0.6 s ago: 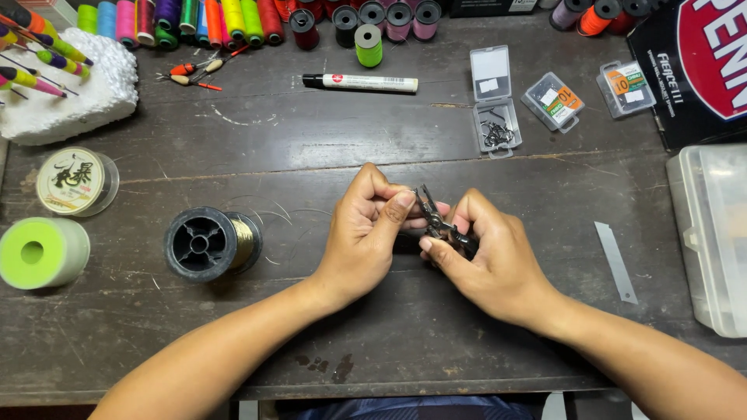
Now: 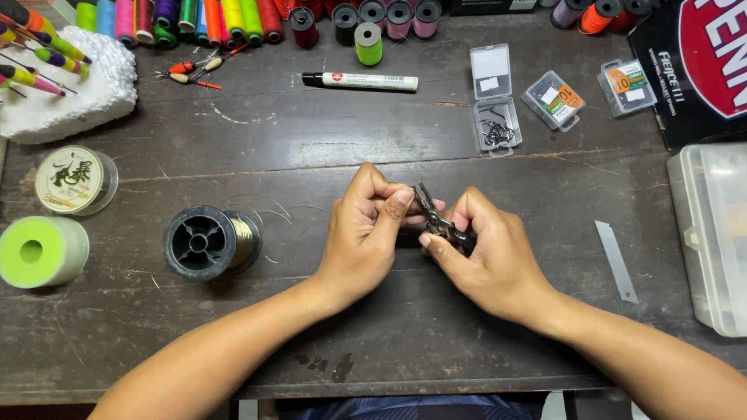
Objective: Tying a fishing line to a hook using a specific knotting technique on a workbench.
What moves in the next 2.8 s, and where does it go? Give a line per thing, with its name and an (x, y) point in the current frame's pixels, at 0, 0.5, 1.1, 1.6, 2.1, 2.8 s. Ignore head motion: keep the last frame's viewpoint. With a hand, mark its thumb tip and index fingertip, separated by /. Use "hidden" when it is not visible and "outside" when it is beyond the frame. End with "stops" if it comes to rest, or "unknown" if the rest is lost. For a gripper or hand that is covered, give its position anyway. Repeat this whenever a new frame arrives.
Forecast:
black metal pliers: (441, 226) (444, 229) (513, 200) (585, 193) (587, 203) (586, 252)
black fishing hook with tied line: (413, 192) (415, 194) (413, 189) (396, 170) (405, 174) (418, 204)
left hand: (408, 192)/(399, 203) (412, 194)/(398, 206) (400, 183)/(395, 191) (384, 164)/(382, 165) (394, 170)/(392, 171) (407, 198)/(406, 201)
right hand: (427, 237)/(464, 236) (428, 241)/(470, 237) (484, 205)/(528, 206) (570, 196)/(598, 184) (577, 230)/(599, 186) (468, 221)/(468, 208)

